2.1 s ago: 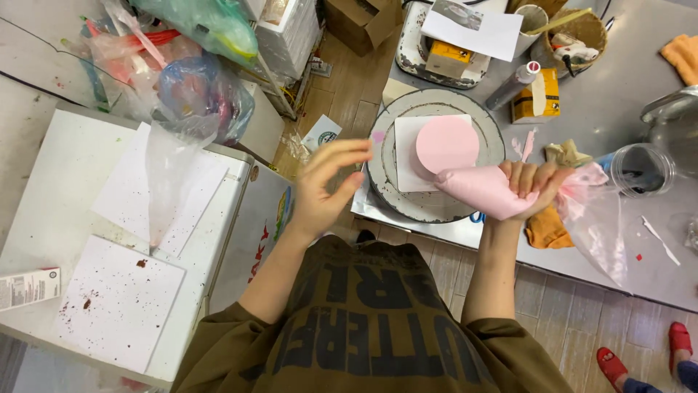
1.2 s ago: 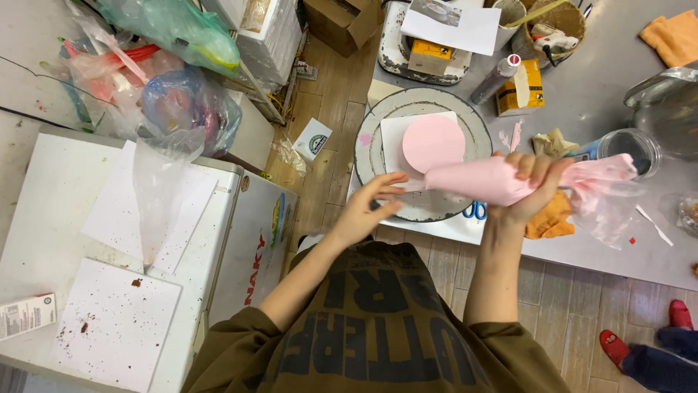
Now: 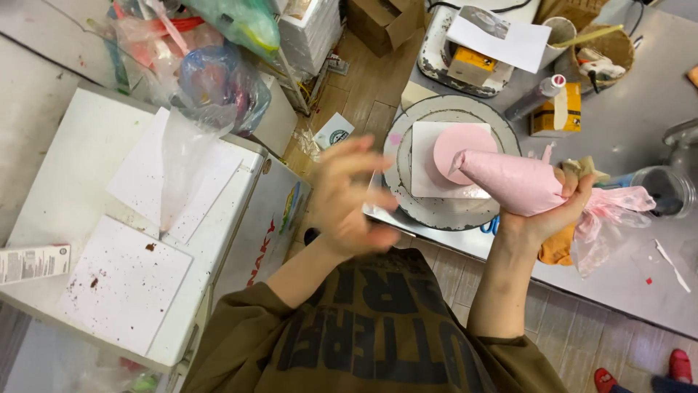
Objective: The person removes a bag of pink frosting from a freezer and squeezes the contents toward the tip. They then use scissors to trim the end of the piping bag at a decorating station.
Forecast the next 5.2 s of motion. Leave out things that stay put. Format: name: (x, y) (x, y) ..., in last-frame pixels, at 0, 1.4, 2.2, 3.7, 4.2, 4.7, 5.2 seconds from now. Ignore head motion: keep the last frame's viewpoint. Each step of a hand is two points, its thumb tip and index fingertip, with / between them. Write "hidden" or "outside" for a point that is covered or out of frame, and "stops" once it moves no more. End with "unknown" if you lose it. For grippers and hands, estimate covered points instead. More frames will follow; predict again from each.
piping bag of pink frosting: (521, 183) (501, 175) (528, 169) (513, 187) (481, 211) (501, 188) (482, 191)
left hand: (395, 236)/(386, 195) (488, 218)/(467, 201) (507, 222)/(526, 155) (449, 215)/(453, 204) (434, 232)/(446, 196) (388, 205)/(394, 191) (380, 201)/(385, 192)
right hand: (596, 175)/(581, 173) (547, 151)/(538, 116) (581, 167)/(567, 135) (597, 146)/(567, 173) (515, 219)/(489, 204) (579, 179)/(542, 193) (557, 173)/(525, 193)

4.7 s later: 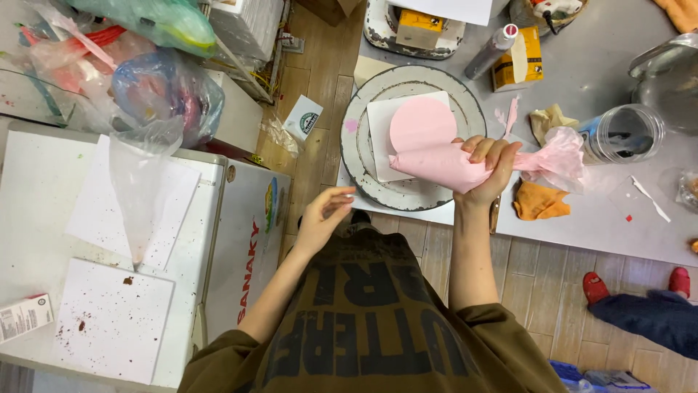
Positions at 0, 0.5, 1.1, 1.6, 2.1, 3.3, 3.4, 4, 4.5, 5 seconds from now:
piping bag of pink frosting: (453, 167) (436, 174) (381, 286) outside outside outside outside outside outside outside
left hand: (349, 206)/(352, 191) (337, 206)/(341, 195) (265, 283)/(263, 285) outside outside outside outside outside outside outside
right hand: (523, 145)/(492, 165) (501, 144)/(475, 169) (445, 279)/(419, 230) outside/(152, 376) outside outside outside outside outside outside

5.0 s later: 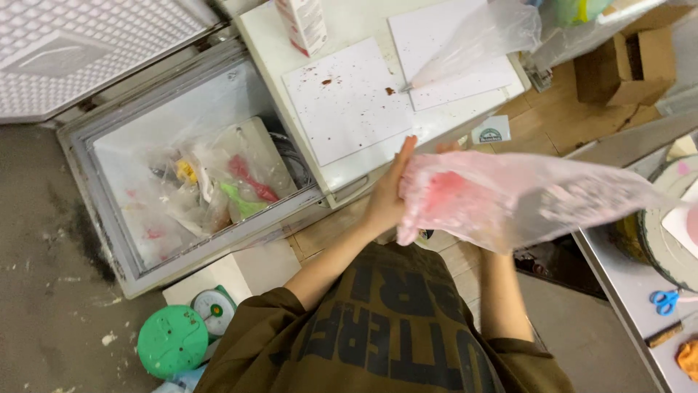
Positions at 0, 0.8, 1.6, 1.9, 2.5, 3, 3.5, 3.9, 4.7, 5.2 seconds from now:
piping bag of pink frosting: (447, 196) (494, 219) (533, 173) (559, 182) (590, 198) (591, 186) (593, 176) (572, 159) (607, 173) (567, 157)
left hand: (428, 200)/(405, 142) (489, 219)/(508, 183) (538, 203)/(549, 170) (548, 216)/(567, 183) (568, 201)/(579, 172) (574, 196)/(584, 160) (571, 191)/(567, 148) (581, 198)/(574, 153) (639, 180)/(635, 147) (565, 201)/(546, 138)
right hand: (481, 186)/(485, 141) (464, 198)/(472, 175) (633, 158)/(613, 172) (672, 177)/(654, 191) (694, 201)/(678, 212) outside/(680, 207) (606, 195)/(636, 169) (582, 179)/(579, 173) (561, 186)/(549, 171) (609, 107)/(592, 137)

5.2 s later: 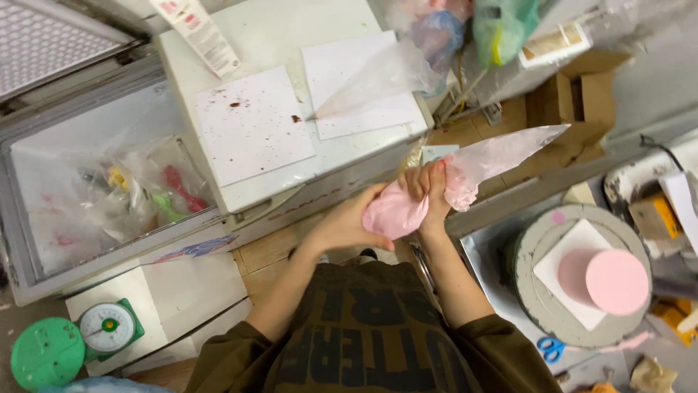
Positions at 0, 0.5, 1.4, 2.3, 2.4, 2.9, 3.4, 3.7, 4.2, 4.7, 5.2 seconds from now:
piping bag of pink frosting: (404, 207) (296, 177) (304, 117) (242, 132) (241, 135) (235, 138) (134, 224) (69, 305) outside (26, 310) (13, 290)
white and red carton: (201, 35) (201, 35) (201, 35) (201, 35) (201, 35) (201, 35) (198, 46) (212, 54) (142, 126) (158, 184) (127, 188)
white freezer lid: (49, 46) (49, 46) outside (86, 46) stops
left hand: (391, 250)/(389, 187) (292, 198)/(271, 152) outside (146, 102)/(131, 105) (148, 113)/(137, 116) (171, 163)/(154, 168) (167, 227)/(128, 217) (113, 285)/(79, 295) (33, 280)/outside (52, 287)/(28, 297) (41, 273)/(17, 276)
right hand: (439, 164)/(430, 190) (325, 144)/(321, 167) (359, 139)/(331, 112) (330, 129)/(301, 125) (326, 126)/(297, 127) (290, 97)/(273, 110) (168, 68)/outside (169, 55)/outside (103, 128)/(78, 101) (135, 186)/(120, 182) (76, 186)/(59, 169)

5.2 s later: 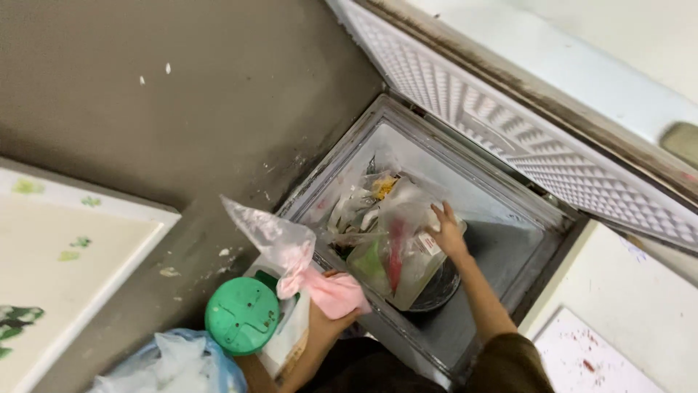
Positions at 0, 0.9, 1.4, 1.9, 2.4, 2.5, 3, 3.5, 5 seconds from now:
piping bag of pink frosting: (329, 291) outside outside outside outside outside outside outside outside
white freezer lid: (513, 126) (419, 206) (522, 238) stops
left hand: (357, 309)/(340, 280) outside/(415, 347) outside outside outside outside outside outside outside
right hand: (424, 228)/(431, 204) outside outside outside outside outside outside outside outside

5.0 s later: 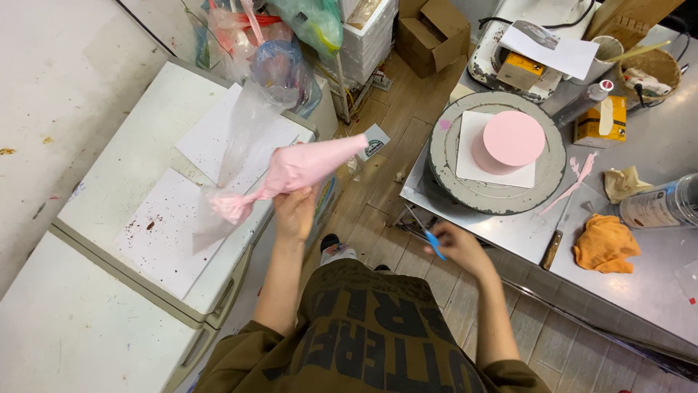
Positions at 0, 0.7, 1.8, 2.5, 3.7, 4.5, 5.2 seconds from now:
piping bag of pink frosting: (302, 165) (331, 187) (329, 165) (316, 155) (223, 143) (416, 258) (646, 244)
clear piping bag with metal nozzle: (249, 126) (249, 126) (279, 123) (357, 181) (304, 146) (447, 268) (647, 259)
blue-handled scissors: (431, 239) (507, 253) stops
left hand: (308, 191)/(291, 158) (342, 212)/(334, 179) (255, 154)/(221, 112) (234, 168)/(207, 118) (175, 126)/(210, 117) (418, 262)/(440, 245) (433, 167)/(424, 150)
right hand: (426, 250)/(434, 235) (452, 265)/(455, 246) (333, 191)/(351, 169) (329, 182)/(335, 168) (334, 170)/(341, 173) (401, 230)/(383, 215) outside

